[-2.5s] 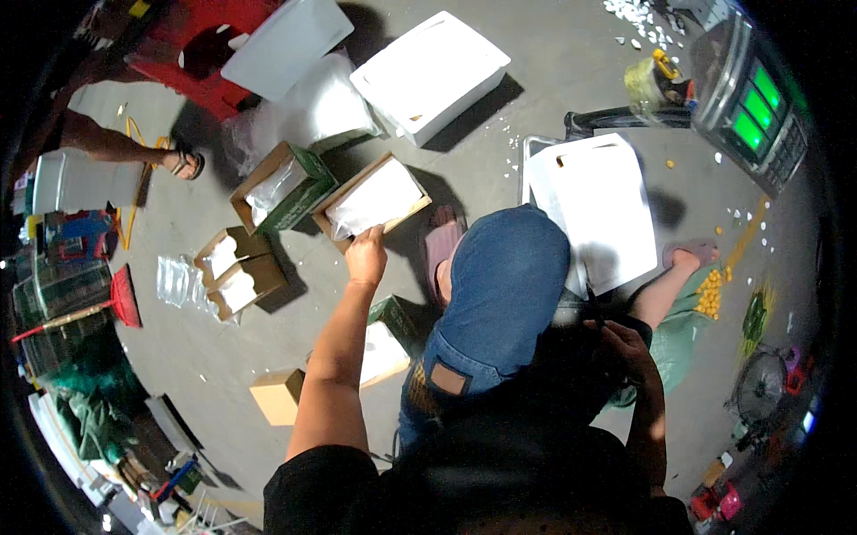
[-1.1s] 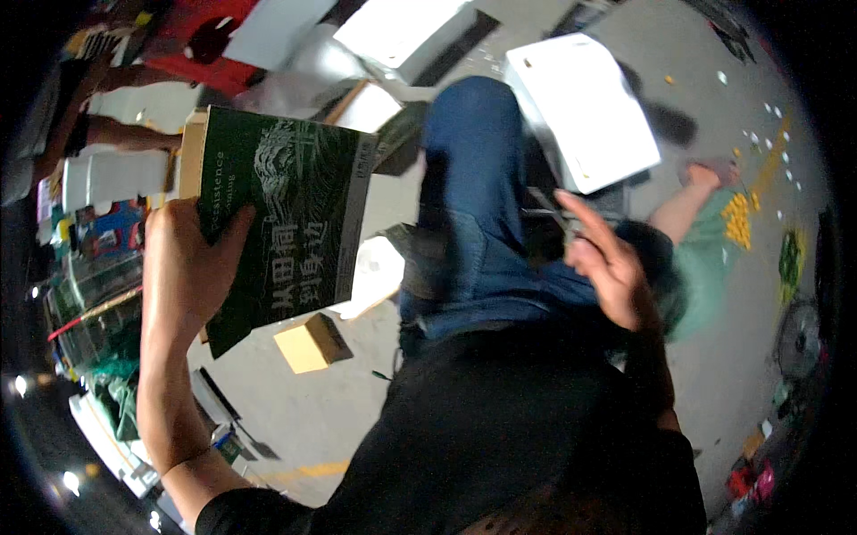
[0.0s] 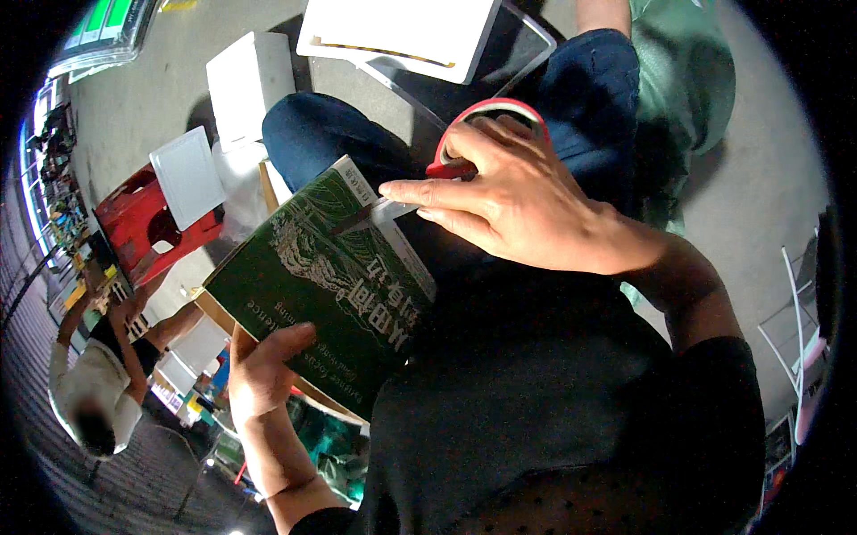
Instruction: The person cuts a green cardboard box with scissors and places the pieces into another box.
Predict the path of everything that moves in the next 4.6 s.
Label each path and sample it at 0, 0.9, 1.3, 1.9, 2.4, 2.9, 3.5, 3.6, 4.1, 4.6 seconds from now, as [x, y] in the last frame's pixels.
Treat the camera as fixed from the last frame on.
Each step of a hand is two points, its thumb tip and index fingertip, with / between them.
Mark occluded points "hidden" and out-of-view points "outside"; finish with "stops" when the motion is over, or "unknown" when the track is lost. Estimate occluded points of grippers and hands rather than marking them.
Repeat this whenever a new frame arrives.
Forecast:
red-handled scissors: [428, 185] [418, 189] [429, 208] [456, 190] [456, 166] [433, 180] [465, 179] [470, 226] [474, 255] [473, 258]
left hand: [295, 325]/[286, 290] [294, 341]/[301, 318] [296, 339]/[308, 327] [295, 372]/[285, 333] [316, 383]/[281, 335] [305, 377]/[274, 337] [270, 326]/[279, 306] [281, 321]/[284, 295] [312, 337]/[290, 300] [330, 329]/[314, 300]
right hand: [436, 214]/[397, 192] [440, 220]/[421, 201] [417, 213]/[412, 208] [461, 204]/[445, 185] [449, 201]/[440, 178] [431, 188]/[403, 173] [463, 203]/[453, 185] [482, 238]/[462, 216] [478, 280]/[461, 258] [469, 294]/[471, 277]

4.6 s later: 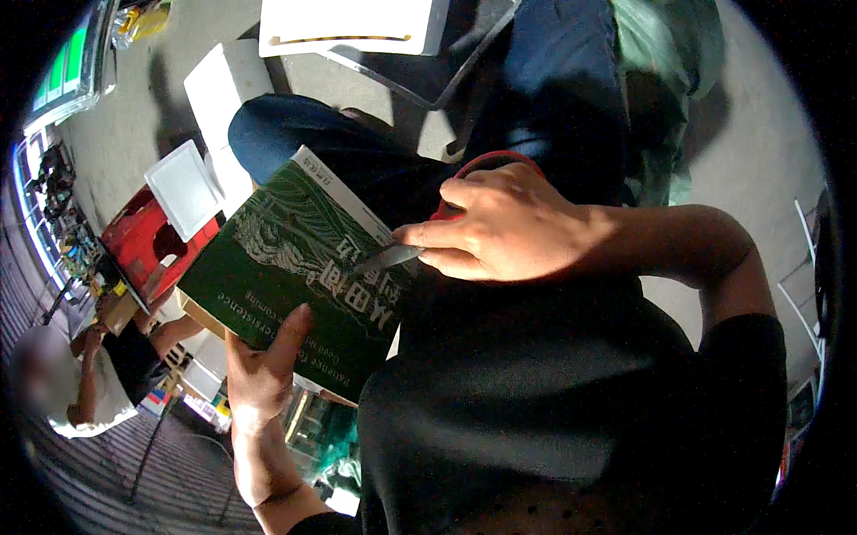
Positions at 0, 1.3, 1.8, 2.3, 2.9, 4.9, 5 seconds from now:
green cardboard box: [297, 278] [298, 274] [299, 272] [298, 271] [264, 260] [259, 236] [258, 236]
red-handled scissors: [435, 227] [447, 215] [435, 204] [426, 222] [445, 205] [426, 160] [425, 158]
left hand: [301, 315]/[286, 289] [307, 326]/[295, 296] [305, 328]/[293, 295] [302, 327]/[293, 295] [235, 293]/[219, 269] [225, 251]/[207, 221] [221, 252]/[204, 223]
right hand: [434, 266]/[437, 247] [452, 228]/[436, 211] [434, 233]/[407, 208] [430, 230]/[428, 213] [451, 213]/[443, 197] [447, 183]/[468, 177] [447, 183]/[462, 175]

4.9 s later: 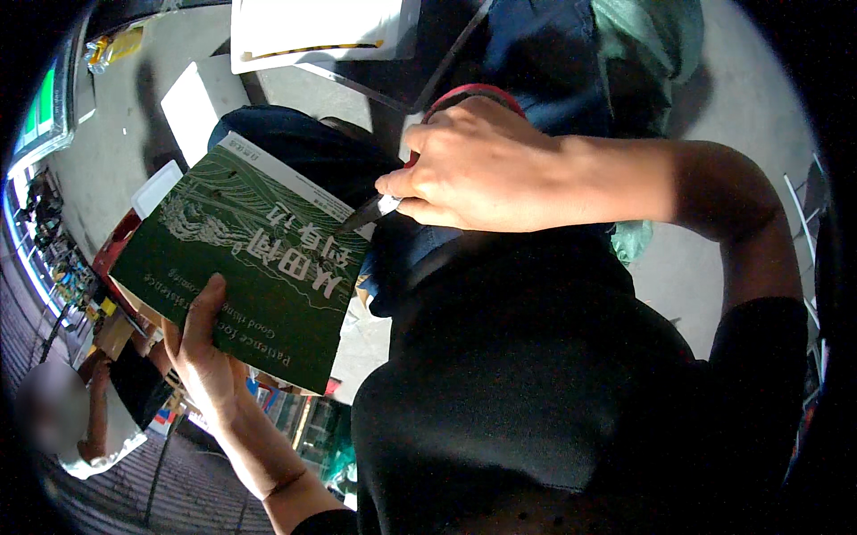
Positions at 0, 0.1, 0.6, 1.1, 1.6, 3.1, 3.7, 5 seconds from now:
green cardboard box: [246, 262] [245, 262] [245, 260] [243, 258] [244, 260] [244, 287] [239, 293] [247, 268]
red-handled scissors: [406, 174] [405, 171] [402, 183] [394, 170] [342, 158] [255, 200] [194, 180] [391, 183]
left hand: [214, 282]/[193, 251] [210, 283]/[191, 253] [215, 278]/[197, 252] [210, 278]/[191, 250] [204, 276]/[194, 251] [294, 310]/[262, 285] [264, 336]/[246, 325] [237, 286]/[219, 234]
right hand: [429, 196]/[451, 188] [429, 195]/[444, 185] [406, 197]/[400, 186] [398, 191]/[395, 178] [350, 216]/[335, 149] [305, 267]/[231, 189] [223, 225]/[171, 167] [382, 205]/[326, 175]

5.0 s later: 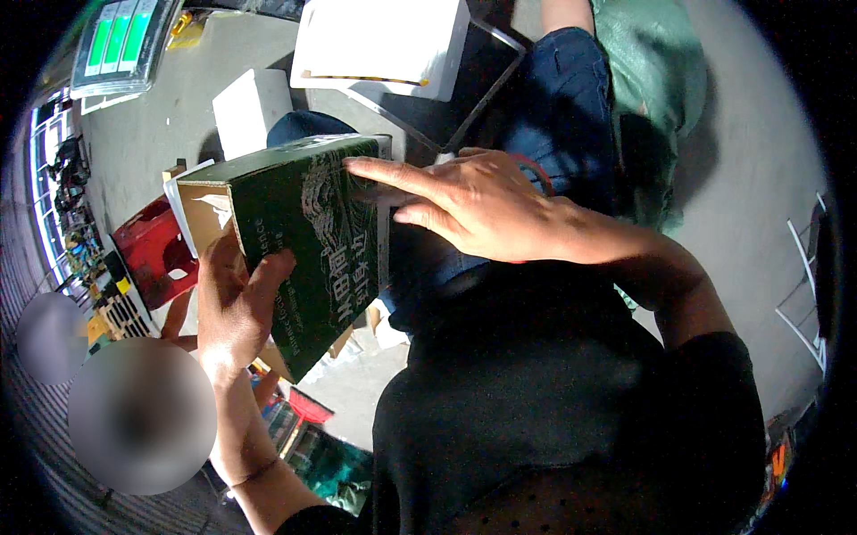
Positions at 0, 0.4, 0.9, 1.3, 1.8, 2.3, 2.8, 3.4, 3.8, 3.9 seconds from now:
green cardboard box: [297, 241] [295, 233] [295, 225] [289, 218] [318, 229] [302, 230] stops
red-handled scissors: [435, 194] [432, 190] [412, 194] [424, 155] [415, 201] [460, 168] [466, 157] [419, 206] [444, 140] [446, 198]
left hand: [285, 253]/[278, 205] [284, 233]/[276, 210] [264, 253]/[264, 210] [220, 241]/[238, 197] [341, 302]/[330, 255] [280, 304]/[283, 281] [278, 294]/[293, 278] [252, 276]/[279, 282] [270, 298]/[290, 289] [270, 291]/[287, 281]
right hand: [424, 212]/[382, 178] [397, 208]/[357, 188] [374, 196]/[345, 179] [382, 112]/[368, 87] [363, 131]/[347, 107] [390, 199]/[351, 178] [384, 189]/[359, 174] [367, 204]/[348, 167] [371, 189]/[350, 177] [361, 195]/[348, 194]

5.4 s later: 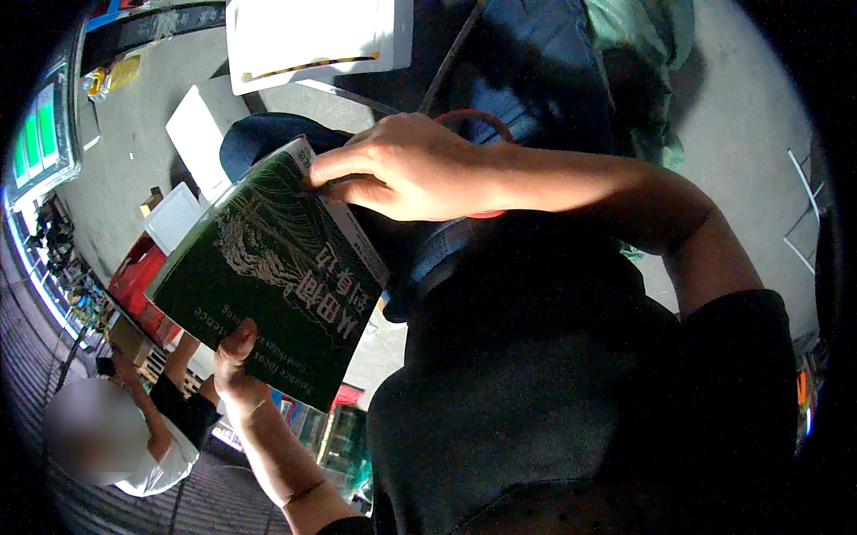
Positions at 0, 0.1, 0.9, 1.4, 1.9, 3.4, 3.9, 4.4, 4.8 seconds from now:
red-handled scissors: [408, 167] [407, 160] [416, 129] [359, 88] [404, 115] [344, 188] [367, 207] [339, 170] [325, 163]
left hand: [243, 339]/[244, 298] [244, 340]/[246, 299] [249, 344]/[244, 310] [247, 326]/[235, 277] [235, 325]/[232, 283] [181, 335]/[200, 284] [178, 339]/[206, 285] [175, 329]/[199, 280] [174, 337]/[203, 280]
right hand: [346, 196]/[317, 183] [343, 195]/[316, 183] [340, 192]/[327, 189] [354, 175]/[342, 176] [339, 190]/[326, 188] [318, 208]/[314, 188] [354, 231]/[357, 218] [316, 195]/[279, 157] [309, 203]/[286, 169]

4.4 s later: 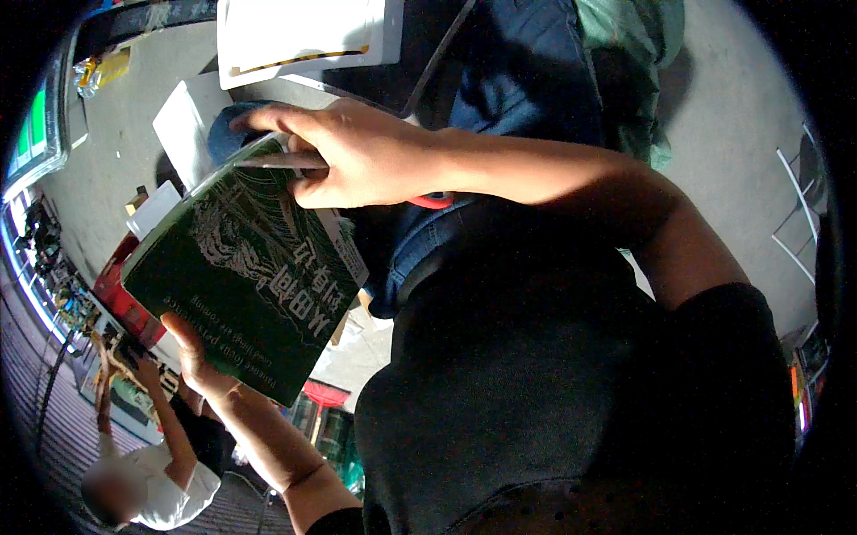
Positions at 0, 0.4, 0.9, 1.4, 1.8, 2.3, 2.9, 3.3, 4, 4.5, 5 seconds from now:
red-handled scissors: [325, 162] [311, 154] [291, 191] [339, 189] [349, 231] [327, 206] [317, 178] [324, 165] [347, 187] [366, 128] [376, 209]
left hand: [158, 326]/[183, 277] [157, 335]/[186, 276] [156, 322]/[176, 267] [151, 333]/[169, 283] [152, 324]/[166, 271] [148, 332]/[157, 284] [145, 330]/[157, 282] [148, 332]/[161, 287] [150, 323]/[166, 278] [159, 325]/[171, 265] [149, 311]/[162, 263]
right hand: [301, 187]/[265, 148] [294, 195]/[272, 160] [285, 191]/[244, 147] [294, 205]/[280, 188] [306, 244]/[270, 202] [275, 220]/[272, 196] [275, 208]/[266, 190] [281, 191]/[292, 175] [293, 232]/[301, 208] [294, 202]/[305, 188] [264, 217]/[291, 227]

